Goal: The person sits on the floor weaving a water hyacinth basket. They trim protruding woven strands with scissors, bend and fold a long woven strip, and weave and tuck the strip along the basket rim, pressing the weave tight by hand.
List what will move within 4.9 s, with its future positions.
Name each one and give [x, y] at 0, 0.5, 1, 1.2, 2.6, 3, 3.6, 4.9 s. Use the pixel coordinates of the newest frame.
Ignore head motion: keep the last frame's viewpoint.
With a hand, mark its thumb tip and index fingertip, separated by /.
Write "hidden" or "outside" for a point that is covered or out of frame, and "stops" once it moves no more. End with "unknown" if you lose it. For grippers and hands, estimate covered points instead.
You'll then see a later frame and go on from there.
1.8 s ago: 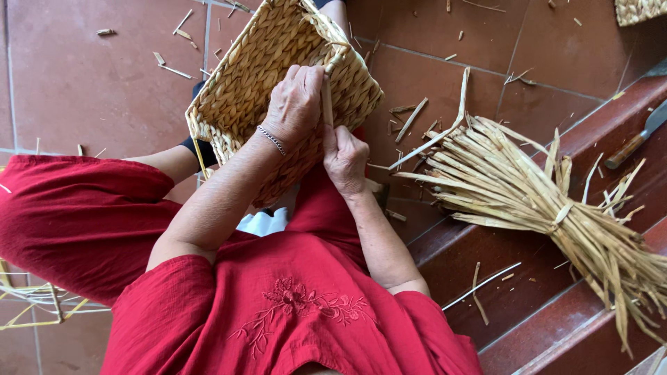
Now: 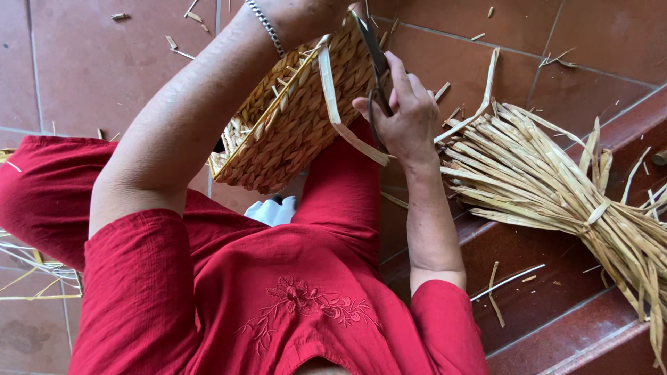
woven rectangular basket: hidden hidden [297, 99] [289, 88] [287, 93] [285, 89] [291, 87] [279, 61]
long flat water hyacinth strip: [337, 120] [337, 120] [337, 120] [336, 117] hidden hidden [246, 17] outside
dark metal scissors: [377, 75] [378, 68] [415, 152] [393, 195] hidden hidden hidden hidden
right hand: [348, 104]/[388, 53] [360, 84]/[382, 39] [406, 154]/[415, 139] [380, 200]/[404, 183] [335, 44]/outside [340, 42]/outside [334, 40]/outside [327, 7]/outside

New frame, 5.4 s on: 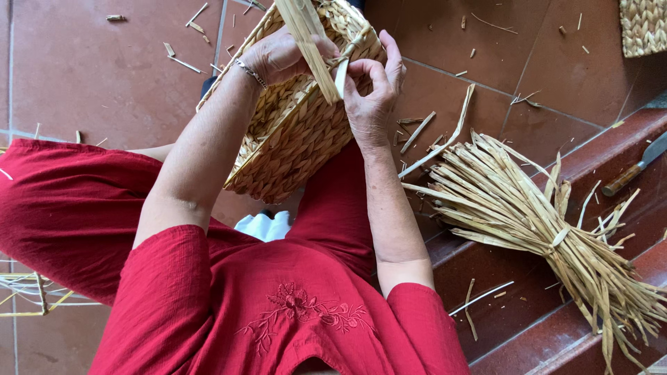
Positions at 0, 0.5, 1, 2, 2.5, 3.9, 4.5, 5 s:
woven rectangular basket: [297, 104] [300, 116] [297, 111] [300, 124] [296, 121] [293, 120] [296, 129] [300, 130]
long flat water hyacinth strip: [304, 31] [311, 68] [365, 142] [342, 118] [334, 131] hidden hidden [305, 81]
left hand: [341, 53]/[342, 49] [335, 78]/[338, 61] [324, 78]/[333, 64] [327, 101]/[332, 89] [329, 98]/[320, 99] unknown
right hand: [336, 69]/[349, 72] [388, 146]/[391, 150] [401, 206]/[407, 214] [353, 140]/[359, 136] [330, 149]/[336, 162] [330, 100]/[378, 54] [342, 105]/[383, 64] [341, 106]/[382, 63]

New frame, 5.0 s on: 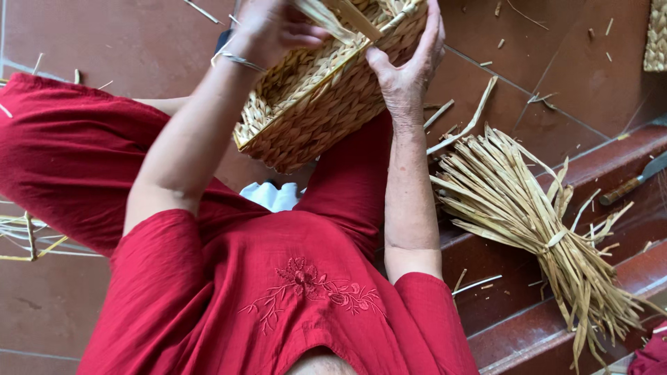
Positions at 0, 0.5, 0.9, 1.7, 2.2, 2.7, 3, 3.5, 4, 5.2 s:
woven rectangular basket: [321, 78] [320, 72] [321, 68] [327, 66] [326, 67] [326, 66] [327, 65] [323, 66] [328, 64] [320, 70]
long flat water hyacinth strip: [339, 12] [332, 8] [325, 4] outside [378, 89] [378, 118] [368, 70] [356, 83] [360, 84] hidden
left hand: outside/[323, 2] [354, 25]/[357, 19] [366, 36]/[371, 24] [366, 13]/[369, 23] [361, 34]/[366, 27] [358, 37]/[358, 33] [358, 42]/[361, 31] [355, 54]/[350, 49] [357, 54]/[361, 44] unknown
right hand: [373, 54]/[434, 3] [365, 48]/[434, 0] [364, 47]/outside [369, 44]/[380, 55] [418, 174]/[421, 179] [410, 171]/[416, 160] [373, 84]/[386, 74] [351, 95]/[354, 112] [343, 108]/[359, 124] [362, 46]/outside

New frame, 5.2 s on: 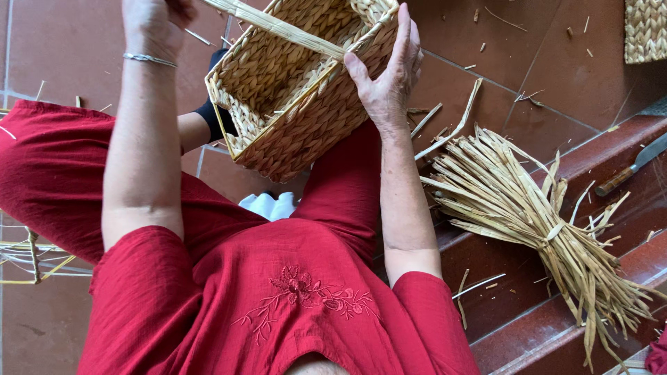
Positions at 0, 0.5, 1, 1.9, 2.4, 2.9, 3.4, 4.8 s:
long flat water hyacinth strip: hidden hidden hidden [318, 35] [311, 32] [339, 66] [357, 139] [334, 109]
right hand: [343, 58]/[406, 10] [343, 73]/[406, 23] [344, 77]/[406, 23] [339, 72]/[404, 22] [339, 74]/[358, 59] [370, 150]/[376, 150] [388, 238]/[388, 231] [322, 134]/[332, 150]

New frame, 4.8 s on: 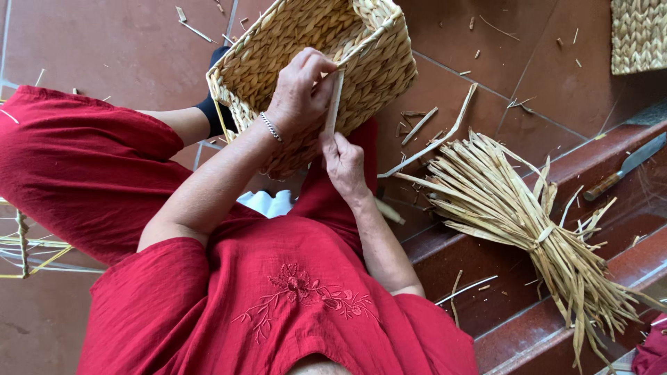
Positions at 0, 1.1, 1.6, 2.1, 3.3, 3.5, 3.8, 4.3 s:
long flat water hyacinth strip: [333, 109] [258, 27] [265, 25] [271, 23] [309, 19] stops
left hand: [331, 77]/[330, 63] outside unknown
right hand: [321, 135]/[330, 150] [331, 62]/[394, 8] [328, 66]/[397, 8] [337, 77]/[408, 18] [330, 76]/[380, 40] [331, 82]/[349, 73] [334, 81]/[340, 79] [339, 81]/[344, 79]

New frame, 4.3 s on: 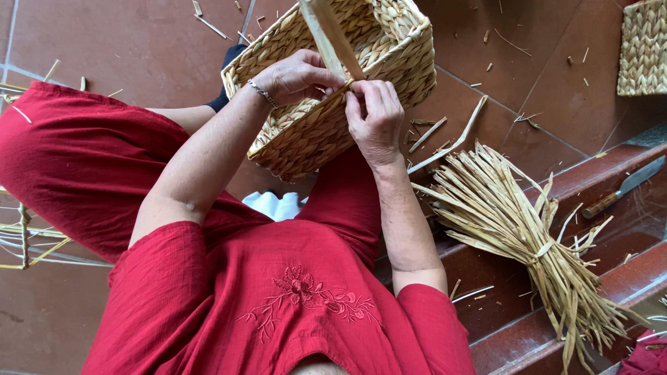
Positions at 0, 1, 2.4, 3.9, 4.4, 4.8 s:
long flat water hyacinth strip: [325, 31] [351, 107] [344, 119] hidden hidden hidden
left hand: [345, 80]/[347, 80] [348, 80]/[344, 84] [337, 98]/[341, 84] unknown
right hand: [351, 91]/[357, 89] [377, 174]/[381, 177] [337, 141]/[344, 157] [344, 75]/[401, 36] [342, 92]/[402, 49] [346, 94]/[406, 51]

